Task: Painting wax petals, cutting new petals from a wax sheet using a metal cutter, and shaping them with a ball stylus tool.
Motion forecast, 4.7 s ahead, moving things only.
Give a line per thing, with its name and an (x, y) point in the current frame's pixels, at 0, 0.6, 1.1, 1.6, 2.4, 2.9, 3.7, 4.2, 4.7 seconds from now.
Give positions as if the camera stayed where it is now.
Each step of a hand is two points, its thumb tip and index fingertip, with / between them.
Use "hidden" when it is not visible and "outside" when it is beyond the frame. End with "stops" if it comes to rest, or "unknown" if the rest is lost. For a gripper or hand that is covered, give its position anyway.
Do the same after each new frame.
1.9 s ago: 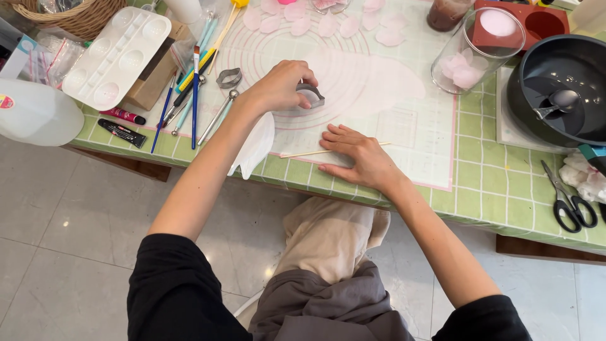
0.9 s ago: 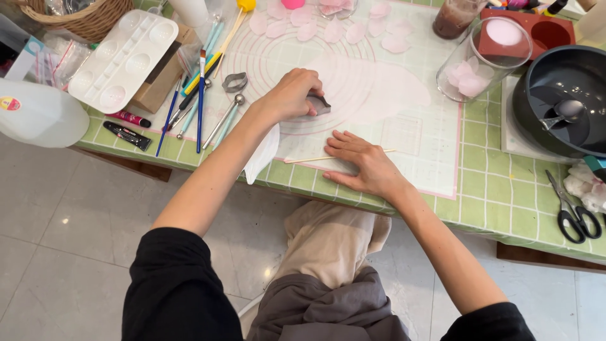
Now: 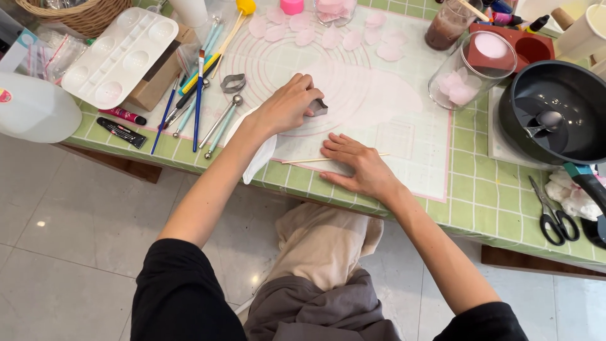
large metal petal cutter: (318, 107) (267, 47) (262, 55) stops
small metal petal cutter: (233, 83) (233, 83) (235, 64) (348, 107) (352, 112) (355, 78) (380, 113) stops
left hand: (307, 114)/(321, 98) (262, 53)/(264, 31) (238, 75)/(235, 58) (336, 111)/(347, 104) (332, 115)/(341, 112) (331, 89)/(344, 79) (364, 121)/(369, 112) stops

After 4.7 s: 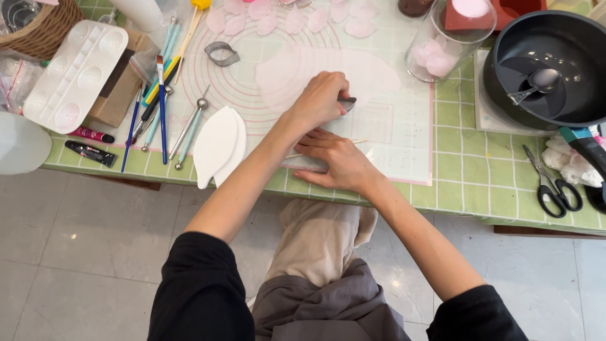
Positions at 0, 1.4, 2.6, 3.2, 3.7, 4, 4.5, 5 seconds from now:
small metal petal cutter: (347, 103) (369, 61) (378, 54) (386, 64) (386, 69) (386, 68) (388, 34) outside
pink wax petal: hidden (375, 64) (417, 121) (432, 152) stops
left hand: (336, 106)/(340, 97) (360, 54)/(370, 53) (384, 54)/(374, 38) (378, 68)/(384, 56) (377, 70)/(383, 62) (380, 68)/(381, 58) (388, 61)/(391, 60) (382, 68)/(393, 60)
right hand: (299, 175)/(299, 148) (296, 174)/(294, 149) (431, 122)/(424, 112) (466, 125)/(430, 118) (467, 125)/(431, 119) (466, 125)/(431, 121) (470, 127)/(423, 107) (473, 127)/(422, 110)

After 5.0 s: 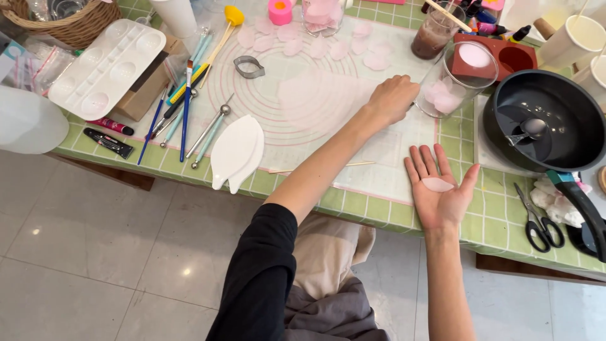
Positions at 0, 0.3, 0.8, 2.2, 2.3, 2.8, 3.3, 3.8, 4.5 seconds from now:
small metal petal cutter: (416, 35) (422, 6) (239, 89) (242, 103) stops
pink wax petal: (437, 185) (437, 183) (443, 186) (503, 228) (518, 256) (510, 305) (471, 296) (441, 272) (441, 239)
white leaf-shaped veiner mold half: (234, 151) (234, 151) (234, 151) (240, 156) (221, 144) (438, 142) (364, 174) (238, 179) (238, 179)
white leaf-shaped veiner mold half: (252, 158) (252, 158) (252, 158) (253, 165) (242, 147) (453, 184) (429, 203) stops
left hand: (397, 103)/(408, 97) (413, 9)/(403, 13) (243, 95)/(236, 81) (232, 193)/(233, 176) (226, 175)/(226, 166) (439, 171)/(435, 167) (348, 203)/(357, 189) (340, 218)/(349, 208) (443, 229)/(446, 227)
right hand: (482, 164)/(434, 144) (482, 162)/(434, 142) (487, 167)/(441, 144) (563, 216)/(524, 183) (582, 246)/(539, 208) (572, 308)/(546, 275) (528, 290)/(488, 247) (513, 244)/(401, 217) (510, 249)/(435, 231)

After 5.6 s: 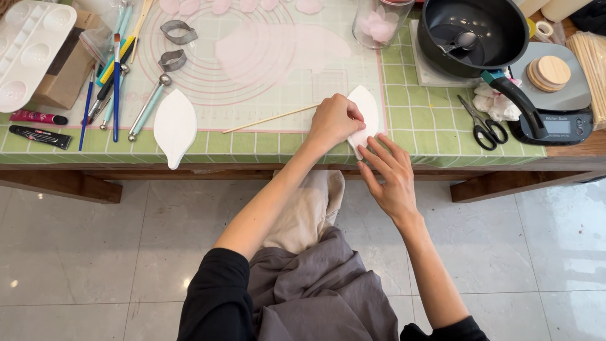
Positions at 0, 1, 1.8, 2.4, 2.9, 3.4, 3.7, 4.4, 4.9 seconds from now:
white leaf-shaped veiner mold half: (175, 126) (172, 122) (381, 114) (359, 112) (357, 115) (355, 118) (357, 116) (352, 110) (360, 108)
white leaf-shaped veiner mold half: (365, 116) (365, 116) (365, 116) (365, 116) hidden hidden hidden hidden (361, 136)
left hand: (361, 127)/(361, 124) (172, 132)/(151, 126) (368, 160)/(381, 149) (360, 155)/(357, 142) (360, 161)/(356, 149) (359, 161)/(358, 150) (355, 162)/(358, 151) (349, 151)/(356, 142) (362, 147)/(365, 129)
right hand: (361, 163)/(361, 147) (362, 164)/(359, 151) (408, 84)/(393, 67) (364, 87)/(364, 79) (359, 94)/(362, 84) (356, 94)/(361, 87) (358, 94)/(362, 85) (377, 138)/(365, 118) (368, 144)/(368, 134)

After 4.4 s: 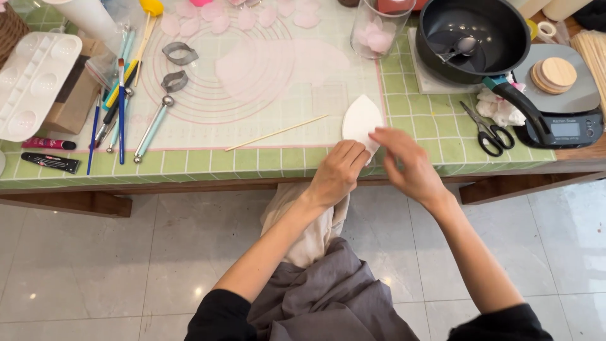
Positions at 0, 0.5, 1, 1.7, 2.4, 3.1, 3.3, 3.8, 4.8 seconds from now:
white leaf-shaped veiner mold half: (363, 123) (370, 122) (369, 119) (371, 116) stops
white leaf-shaped veiner mold half: hidden (372, 148) (371, 145) (374, 139) (372, 135) (370, 138) (372, 140) (370, 143) (376, 135)
left hand: (360, 163)/(367, 155) (373, 159)/(376, 142) (362, 144)/(366, 140) (377, 140)/(371, 136) (359, 136)/(363, 131) (362, 143)/(367, 128) (356, 138)/(364, 132) (364, 146)/(369, 125) (364, 139)/(368, 130)
right hand: (389, 150)/(375, 131) (379, 155)/(379, 146) (375, 162)/(384, 125) (383, 144)/(380, 133) (378, 145)/(378, 126) (387, 141)/(381, 129) stops

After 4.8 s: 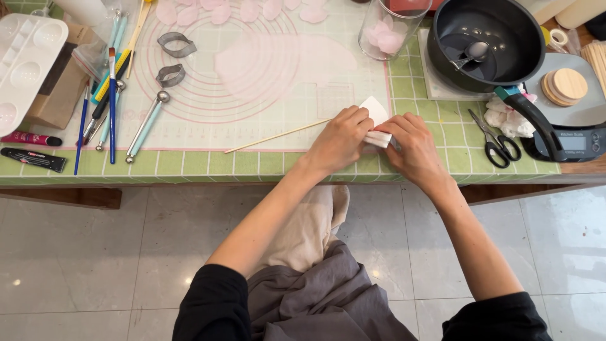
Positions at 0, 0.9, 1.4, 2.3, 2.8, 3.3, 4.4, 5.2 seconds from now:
white leaf-shaped veiner mold half: (374, 118) (371, 122) (372, 123) (371, 122) (372, 121) (372, 120) (372, 130) (407, 123)
white leaf-shaped veiner mold half: (377, 143) (378, 149) (378, 151) (379, 154) (376, 152) (378, 140) (372, 171) (367, 123)
left hand: (362, 143)/(366, 134) (372, 146)/(372, 141) (385, 157)/(376, 141) (385, 161)/(372, 144) (382, 163)/(371, 141) (360, 142)/(365, 137) (366, 176)/(370, 148) (423, 136)/(423, 136)
right hand: (386, 145)/(380, 130) (384, 150)/(382, 138) (386, 152)/(385, 141) (384, 153)/(381, 141) (385, 153)/(381, 141) (374, 149)/(388, 138) (379, 172)/(368, 178) (375, 171)/(369, 164)

